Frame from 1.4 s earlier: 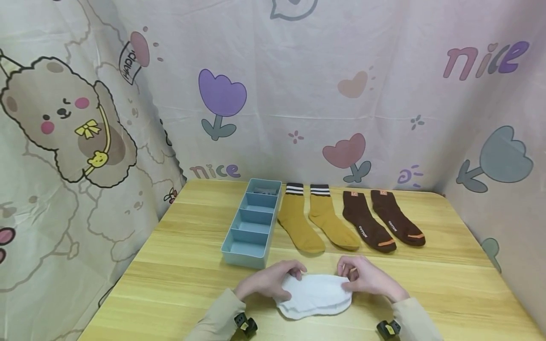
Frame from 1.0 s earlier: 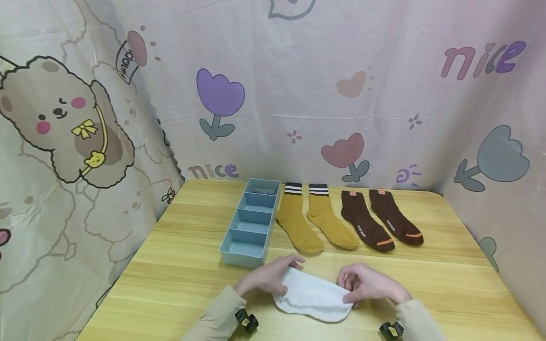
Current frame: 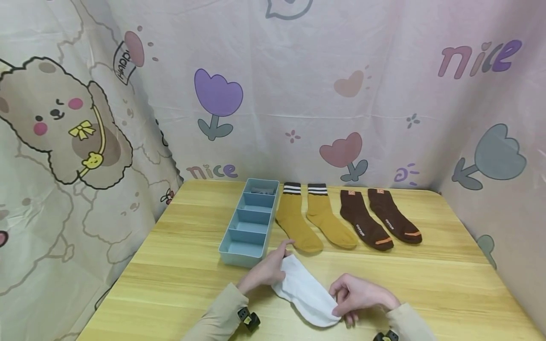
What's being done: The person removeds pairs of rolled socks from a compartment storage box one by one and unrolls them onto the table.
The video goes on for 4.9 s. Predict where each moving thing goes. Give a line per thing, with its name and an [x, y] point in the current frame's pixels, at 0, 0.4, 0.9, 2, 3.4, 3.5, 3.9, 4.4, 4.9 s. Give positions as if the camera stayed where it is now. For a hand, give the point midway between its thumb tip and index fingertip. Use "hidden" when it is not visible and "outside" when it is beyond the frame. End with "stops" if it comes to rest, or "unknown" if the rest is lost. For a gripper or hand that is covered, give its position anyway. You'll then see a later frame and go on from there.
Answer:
white ankle sock: [308, 290] [307, 291] [308, 290] [316, 283] [349, 281] [349, 281] [344, 285] stops
white ankle sock: [300, 305] [307, 305] [307, 305] [307, 305] [307, 305] [307, 305] [305, 304] [296, 303] [293, 297]
left hand: [282, 261] [284, 257] [286, 252] [291, 244] [319, 265] [319, 270] [311, 280] [308, 279] [311, 275]
right hand: [331, 318] [331, 322] [332, 321] [342, 316] [377, 302] [378, 302] [370, 311] [368, 309] [370, 302]

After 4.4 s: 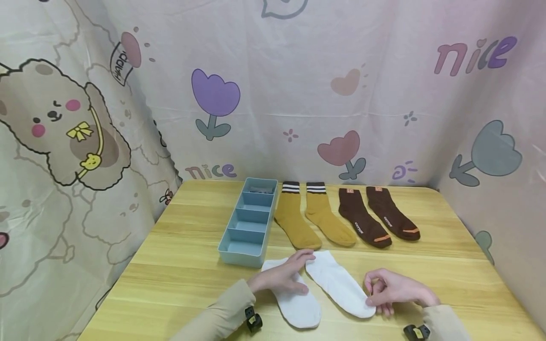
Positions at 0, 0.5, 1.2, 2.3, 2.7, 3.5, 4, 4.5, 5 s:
pair of gray socks: [261, 190] [261, 190] [261, 190] [261, 190] [261, 190] [261, 190] [261, 190] [246, 200] [246, 201]
left hand: [307, 277] [310, 273] [303, 258] [230, 205] [228, 213] [222, 223] [219, 234] stops
right hand: [367, 306] [369, 299] [354, 274] [301, 215] [286, 210] [266, 199] [251, 201] [242, 207] [244, 207]

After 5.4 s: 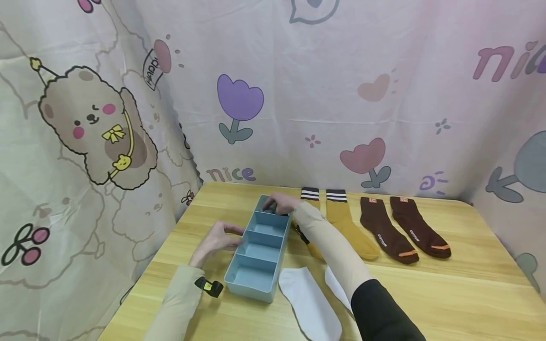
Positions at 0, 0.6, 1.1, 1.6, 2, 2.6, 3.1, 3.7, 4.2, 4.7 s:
pair of gray socks: [271, 208] [278, 202] [294, 213] [332, 232] [366, 251] [403, 276] [413, 287] [412, 292] [416, 294] [418, 298]
blue compartment storage box: [259, 248] [261, 248] [254, 238] stops
left hand: [238, 239] [236, 237] [230, 232] [262, 222] [319, 244] [376, 275] [386, 283] [385, 289] [391, 300] [396, 310]
right hand: [265, 212] [266, 199] [278, 205] [314, 223] [349, 243] [389, 272] [401, 281] [407, 286] [403, 283] [398, 269]

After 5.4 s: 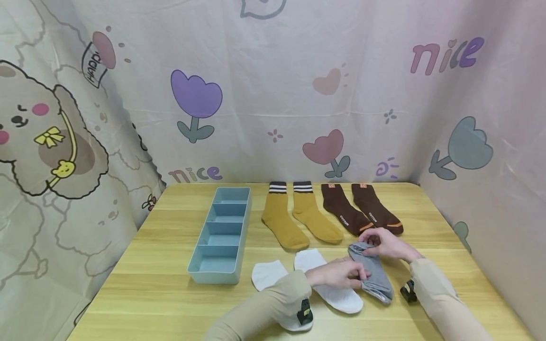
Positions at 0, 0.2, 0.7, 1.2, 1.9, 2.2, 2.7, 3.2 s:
right hand: [358, 252] [358, 250] [359, 245] [359, 248] [359, 239] [364, 241] [398, 254] unknown

